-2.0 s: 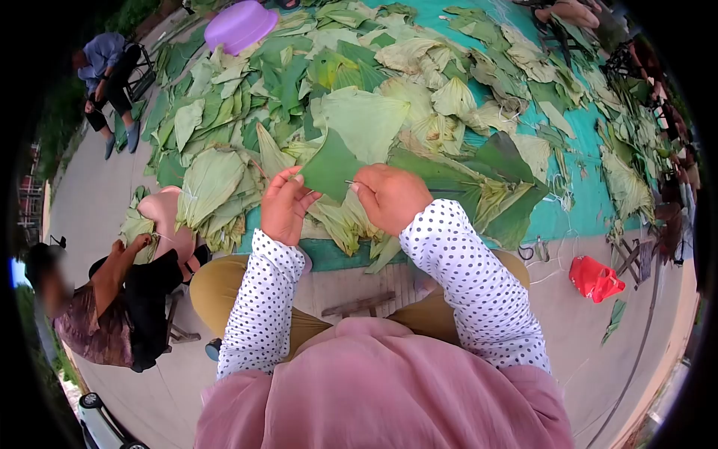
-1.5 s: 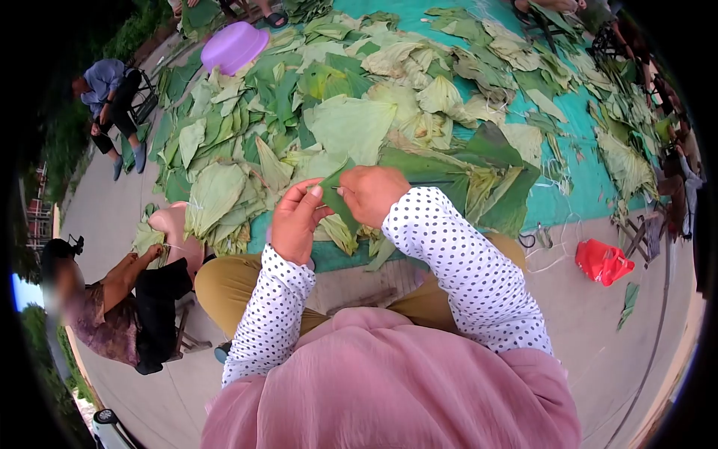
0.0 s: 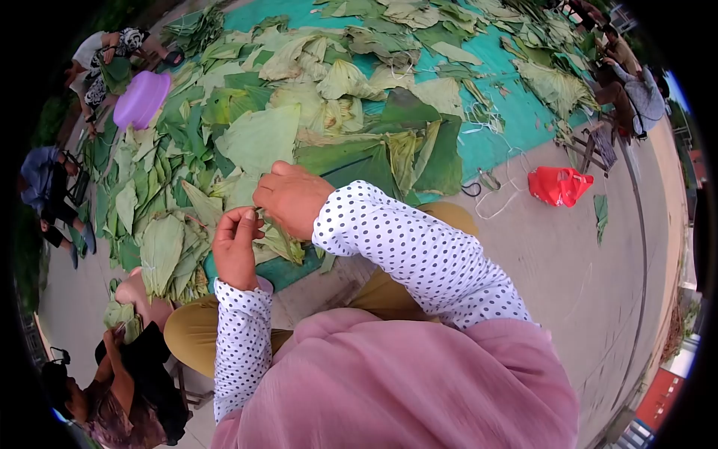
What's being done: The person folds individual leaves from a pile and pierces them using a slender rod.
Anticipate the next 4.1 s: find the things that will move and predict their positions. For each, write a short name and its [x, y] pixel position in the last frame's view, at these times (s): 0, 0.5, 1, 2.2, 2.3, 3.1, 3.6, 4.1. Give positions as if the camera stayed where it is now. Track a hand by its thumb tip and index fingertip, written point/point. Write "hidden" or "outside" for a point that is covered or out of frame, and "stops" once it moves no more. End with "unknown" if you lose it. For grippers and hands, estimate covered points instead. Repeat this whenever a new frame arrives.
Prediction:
thin dark rod: [337, 169] [301, 203] [328, 186] [314, 189] [314, 189] [315, 171] [249, 197] [251, 197]
green lotus leaf with pale underside: [280, 228] [342, 188] [333, 166] stops
long green lotus leaf: hidden [229, 202] [229, 202] [229, 202] [229, 202] [248, 172] [118, 199] [81, 243]
left hand: [248, 214]/[250, 210] [250, 232]/[252, 229] [252, 230]/[258, 228] [283, 272]/[284, 267] [294, 281]/[295, 280] [284, 186]/[282, 184] [243, 207]/[244, 194] [246, 209]/[241, 195]
right hand: [277, 215]/[265, 206] [366, 175]/[356, 164] [284, 233]/[285, 226] [290, 241]/[281, 235] [292, 241]/[283, 235] [282, 224]/[279, 218] [259, 198]/[263, 191] [259, 198]/[266, 192]

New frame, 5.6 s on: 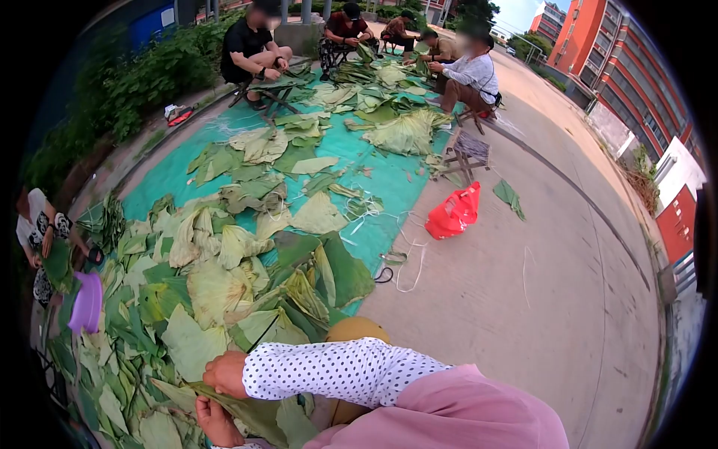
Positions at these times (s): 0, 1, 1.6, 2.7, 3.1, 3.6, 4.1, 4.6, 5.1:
thin dark rod: [263, 336] [221, 383] [238, 366] [202, 354] [210, 344] [212, 380] [214, 380] [217, 379] [220, 378]
long green lotus leaf: [249, 411] [256, 393] [272, 353] [214, 362] [214, 362] [214, 362] hidden hidden hidden
veined green lotus leaf: hidden hidden [238, 399] [238, 399] [227, 378] [186, 402] [193, 402] [209, 397] [231, 402]
left hand: [213, 394]/[212, 392] [214, 391]/[215, 391] [220, 403]/[219, 400] [267, 384]/[262, 377] [255, 387]/[251, 381] [210, 395]/[204, 384] [217, 395]/[206, 384] [209, 394]/[205, 382] [213, 385]/[213, 383]
right hand: [223, 392]/[217, 382] [227, 367]/[223, 355] [270, 314]/[273, 298] [210, 352]/[207, 348] [217, 342]/[216, 338] [218, 377]/[221, 372] [220, 380]/[225, 375] [221, 376]/[224, 371] [216, 387]/[206, 374]

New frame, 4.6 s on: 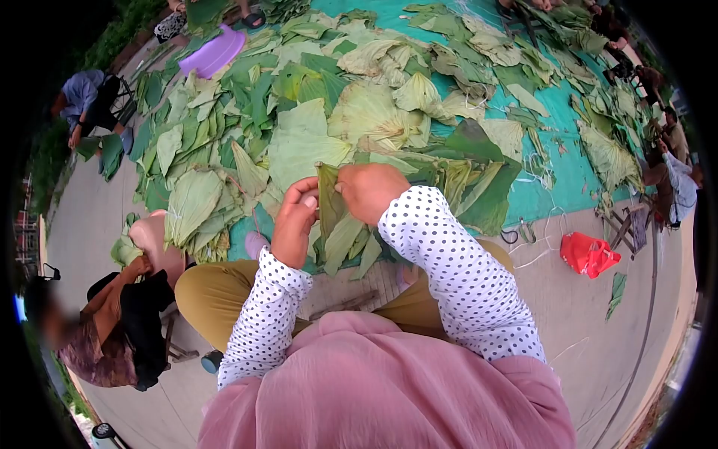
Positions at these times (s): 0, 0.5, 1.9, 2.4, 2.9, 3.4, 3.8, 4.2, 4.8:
thin dark rod: [336, 187] [339, 188] [340, 194] [388, 161] [393, 159] [404, 169] [414, 176] [422, 183] [427, 185]
veined green lotus leaf: [329, 200] [329, 220] [402, 187] stops
broad pale green lotus leaf: [304, 140] [304, 140] [304, 140] [305, 138] [303, 135] [308, 175] [316, 196] [317, 209] [316, 218]
left hand: [315, 193]/[321, 179] [324, 188]/[325, 187] [322, 191]/[327, 192] [344, 170]/[348, 153] [329, 150]/[325, 141] [287, 168]/[289, 154] [302, 187]/[305, 170] [311, 186]/[318, 169] [307, 191]/[317, 174]
right hand: [346, 187]/[350, 186] [337, 195]/[335, 173] [352, 203]/[352, 196] [340, 202]/[334, 192] [340, 194]/[339, 187] [325, 174]/[334, 175] [326, 179]/[338, 181] [330, 184]/[339, 186] [329, 189]/[339, 189]

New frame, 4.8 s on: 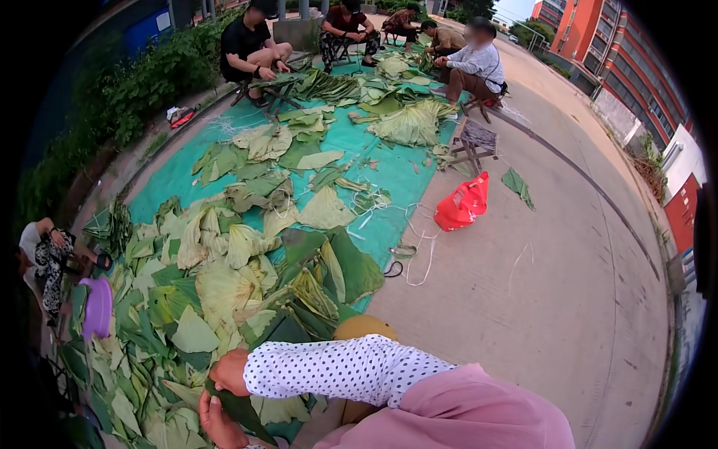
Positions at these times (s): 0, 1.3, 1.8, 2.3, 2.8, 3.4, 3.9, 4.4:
thin dark rod: [273, 330] [233, 378] [254, 374] [221, 357] [208, 313] [202, 346] [266, 332] [212, 380]
broad pale green lotus leaf: [238, 406] [268, 386] [296, 354] [288, 347] [288, 347] [288, 347] hidden hidden
yellow-green lotus leaf: hidden hidden [203, 416] [203, 416] [242, 387] [231, 408] [241, 402] [207, 406]
left hand: [212, 399]/[209, 384] [228, 386]/[227, 384] [244, 403]/[242, 401] [231, 395]/[231, 392] [257, 380]/[245, 366] [235, 404]/[232, 396] [217, 405]/[209, 392] [206, 399]/[200, 388]
right hand: [222, 388]/[228, 381] [237, 367]/[232, 359] [284, 315]/[278, 304] [229, 357]/[227, 355] [214, 315]/[212, 313] [210, 345]/[208, 340] [227, 382]/[229, 375] [219, 379]/[222, 375]

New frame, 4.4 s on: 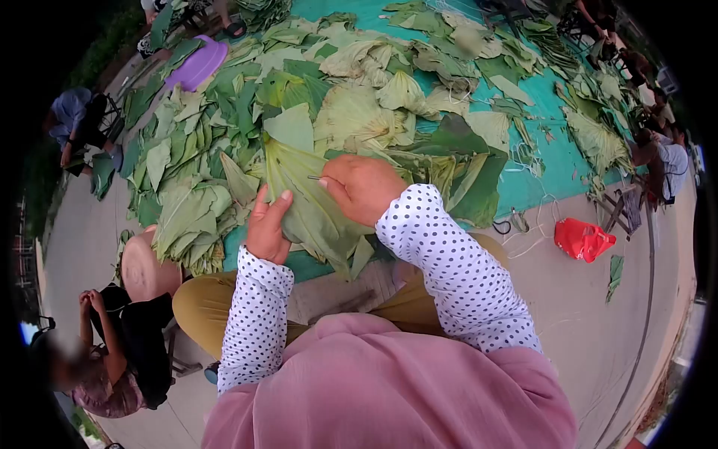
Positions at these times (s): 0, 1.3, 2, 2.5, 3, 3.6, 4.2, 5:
thin dark rod: [316, 178] hidden hidden [361, 201] [315, 219] [299, 177] [301, 192] [306, 208]
yellow-green lotus leaf: [309, 202] [317, 214] [335, 194] [375, 206] [343, 164] stops
brown-blotched lotus leaf: hidden hidden hidden [277, 197] [277, 197] [302, 203] [286, 197] [316, 227]
left hand: [284, 192]/[283, 177] [297, 195]/[300, 179] [320, 191]/[320, 187] [327, 218]/[326, 213] [303, 215]/[305, 213] [337, 235]/[338, 234] [265, 210]/[265, 205] [274, 205]/[288, 199]
right hand: [327, 183]/[332, 181] [329, 187]/[337, 185] [330, 192]/[334, 173] [398, 178]/[410, 155] [324, 223]/[320, 212] [309, 180]/[310, 175] [312, 195]/[314, 189] [314, 206]/[320, 203]

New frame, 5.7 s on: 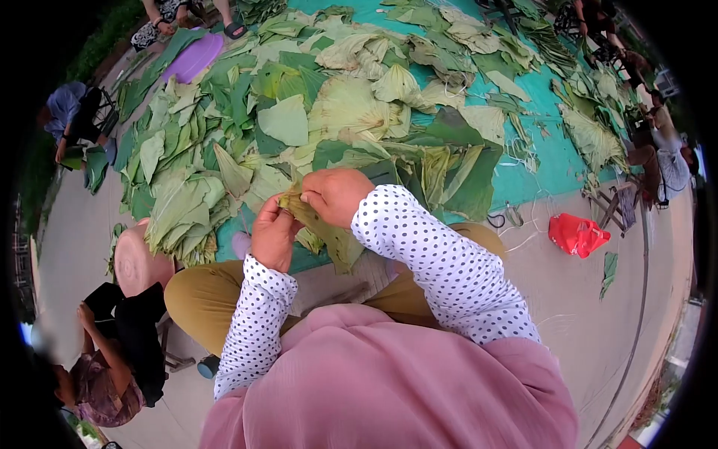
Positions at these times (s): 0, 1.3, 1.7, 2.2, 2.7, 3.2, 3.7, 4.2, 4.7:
thin dark rod: [296, 194] [300, 199] [396, 115] [365, 90] [318, 128] [292, 187] [378, 167] [301, 191] [377, 160]
brown-blotched lotus leaf: [325, 224] [347, 162] stops
pale wrinkled lotus leaf: hidden [267, 183] [267, 183] [285, 175] [258, 180] [274, 155] [296, 154] [292, 216] [299, 174]
left hand: [289, 202]/[295, 191] [282, 200]/[288, 200] [303, 222]/[306, 220] [321, 208]/[320, 212] [266, 207]/[264, 208] [258, 196]/[259, 188] [273, 192]/[276, 181] [288, 198]/[289, 190] [297, 192]/[298, 188]
right hand: [310, 194]/[314, 191] [307, 201]/[303, 192] [392, 76]/[393, 72] [368, 95]/[365, 87] [325, 130]/[324, 125] [301, 188]/[310, 187] [307, 192]/[316, 192] [306, 193]/[312, 192] [302, 187]/[312, 174]

